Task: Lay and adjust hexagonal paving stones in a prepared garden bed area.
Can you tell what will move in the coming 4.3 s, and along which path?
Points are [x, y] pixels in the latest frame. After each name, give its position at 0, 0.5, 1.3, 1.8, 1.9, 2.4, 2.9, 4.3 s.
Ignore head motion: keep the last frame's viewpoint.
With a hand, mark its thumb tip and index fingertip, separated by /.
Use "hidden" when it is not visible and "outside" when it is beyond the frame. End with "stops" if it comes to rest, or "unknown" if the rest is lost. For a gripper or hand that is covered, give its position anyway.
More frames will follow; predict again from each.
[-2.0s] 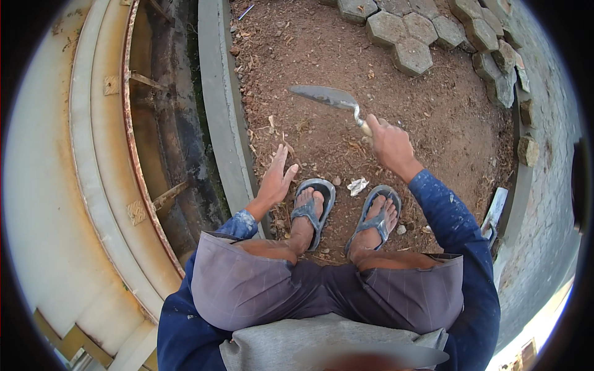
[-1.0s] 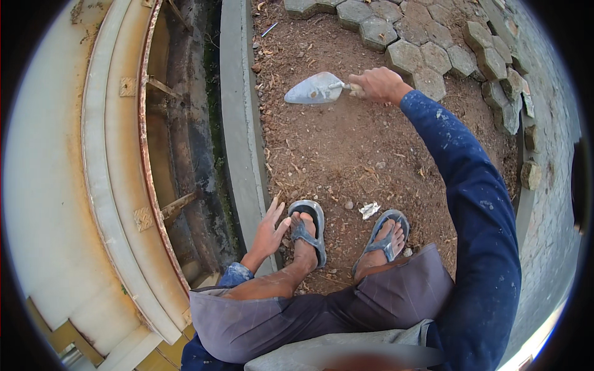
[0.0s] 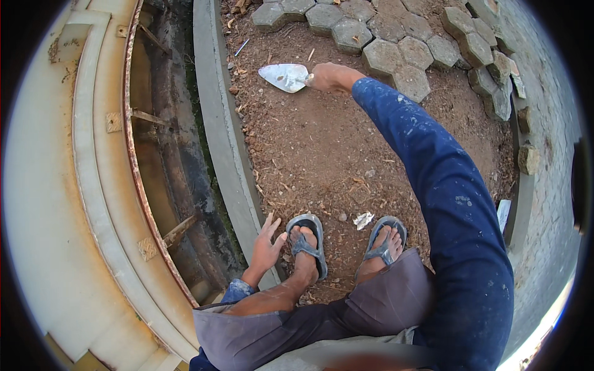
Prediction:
metal trowel with wooden handle: [292, 78] [317, 119] [318, 119] [315, 158] [323, 135] [379, 120] [349, 160] [442, 250]
right hand: [309, 86]/[324, 91] [345, 122]/[351, 114] [346, 122]/[351, 116] [335, 153]/[342, 148] [349, 146]/[354, 138] [390, 145]/[400, 144] [376, 169]/[380, 159] [407, 271]/[408, 275]

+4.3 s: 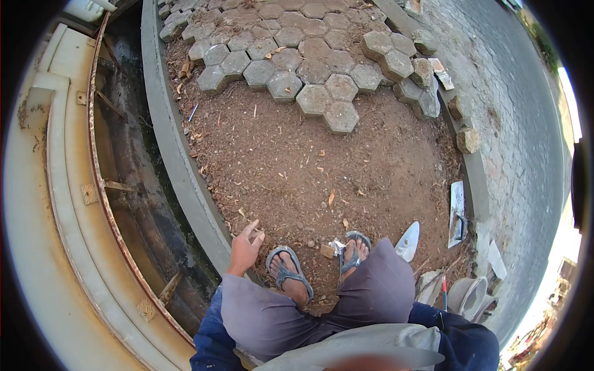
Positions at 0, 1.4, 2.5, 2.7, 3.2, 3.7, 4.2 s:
metal trowel with wooden handle: [407, 244] hidden [392, 285] [392, 285] [392, 285] [392, 285] hidden
grey triple-hexagon paving stone: hidden outside outside outside outside outside [387, 123]
left hand: [262, 237]/[255, 223] [110, 346]/[135, 342] outside outside outside outside [376, 97]/[412, 128]
right hand: [383, 271]/[386, 274] [460, 281]/[462, 283] outside unknown

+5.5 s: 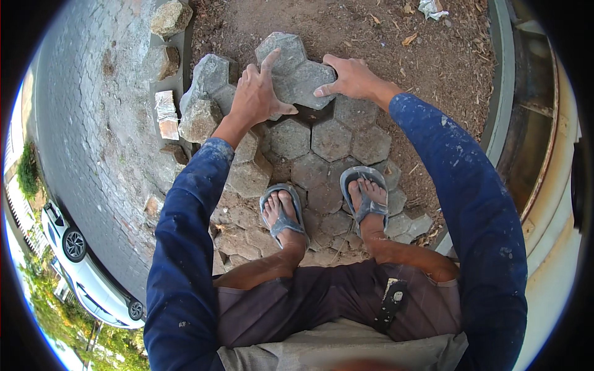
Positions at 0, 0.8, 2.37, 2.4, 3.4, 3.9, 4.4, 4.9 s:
grey triple-hexagon paving stone: [291, 72] [277, 73] [297, 83] [296, 83] [295, 86] stops
left hand: [291, 110]/[273, 51] [269, 91]/[256, 52] [278, 104]/[270, 61] [279, 103]/[269, 60] [284, 103]/[266, 75] [270, 118]/[267, 81] [207, 153]/[175, 134] [263, 260]/[233, 249]
right hand: [316, 96]/[326, 70] [321, 78]/[307, 43] [319, 48]/[274, 53] [320, 48]/[275, 53] [323, 105]/[329, 87] [328, 115]/[331, 89] [367, 107]/[375, 79] [374, 82]/[379, 60]

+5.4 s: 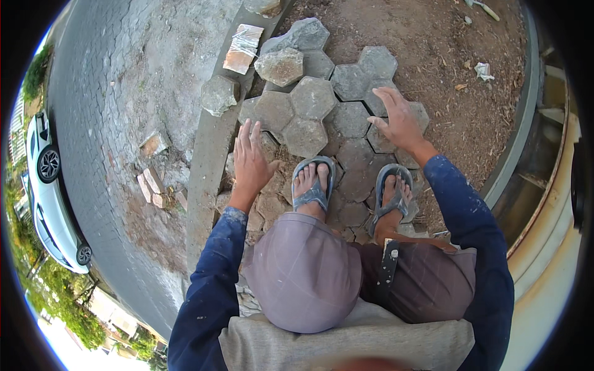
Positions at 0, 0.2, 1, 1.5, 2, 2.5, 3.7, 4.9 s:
brownish triple-hexagon paving stone: [297, 115] [298, 114] [337, 122] [442, 91] [426, 82] [421, 83] [421, 85] [379, 129]
left hand: [278, 163]/[257, 126] [274, 131]/[278, 89] [292, 133]/[319, 88] [420, 96]/[438, 60] [409, 98]/[416, 58] [406, 96]/[410, 62] [401, 104]/[408, 65] [373, 114]/[348, 89]
right hand: [375, 117]/[380, 90] [401, 128]/[407, 106] [426, 145]/[431, 139] [448, 86]/[446, 78] [427, 78]/[438, 68] [417, 95]/[436, 87] [464, 89]/[474, 95] [393, 133]/[392, 137]

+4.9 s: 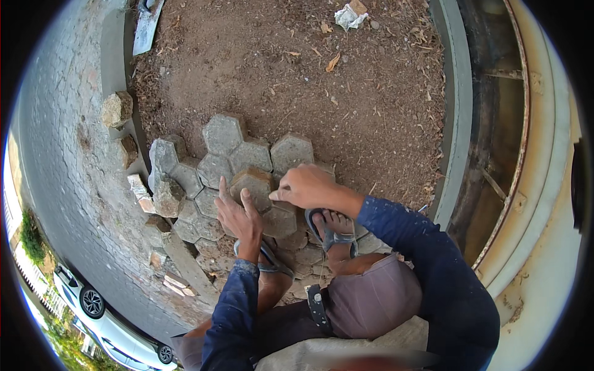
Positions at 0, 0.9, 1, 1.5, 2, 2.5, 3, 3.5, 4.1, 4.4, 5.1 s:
left hand: [247, 190]/[219, 179] [258, 191]/[230, 180] stops
right hand: [278, 190]/[288, 184] [294, 97]/[298, 63] [290, 123]/[278, 92] [271, 90]/[262, 64] [266, 100]/[256, 77] [302, 79]/[302, 54] [341, 101]/[358, 75] [290, 104]/[277, 81] [304, 118]/[295, 93] [366, 121]/[372, 101] [373, 67]/[385, 45]

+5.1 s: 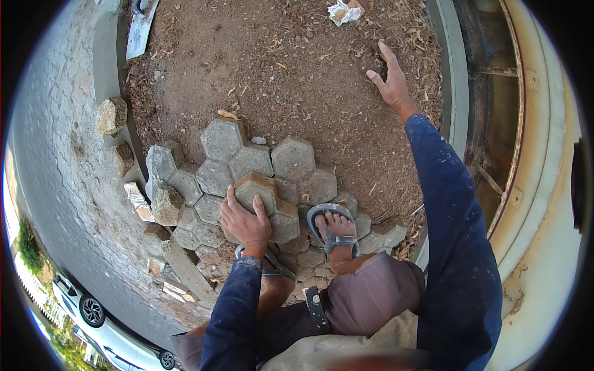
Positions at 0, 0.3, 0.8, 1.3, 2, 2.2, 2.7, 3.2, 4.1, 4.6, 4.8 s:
right hand: [371, 68]/[383, 46] [349, 77]/[356, 51] [359, 177]/[340, 161] [375, 124]/[391, 110] [325, 101]/[323, 77] [319, 69]/[321, 48] [395, 98]/[411, 89] [312, 86]/[325, 63] [306, 84]/[312, 54] [255, 103]/[241, 83] [299, 36]/[300, 17]

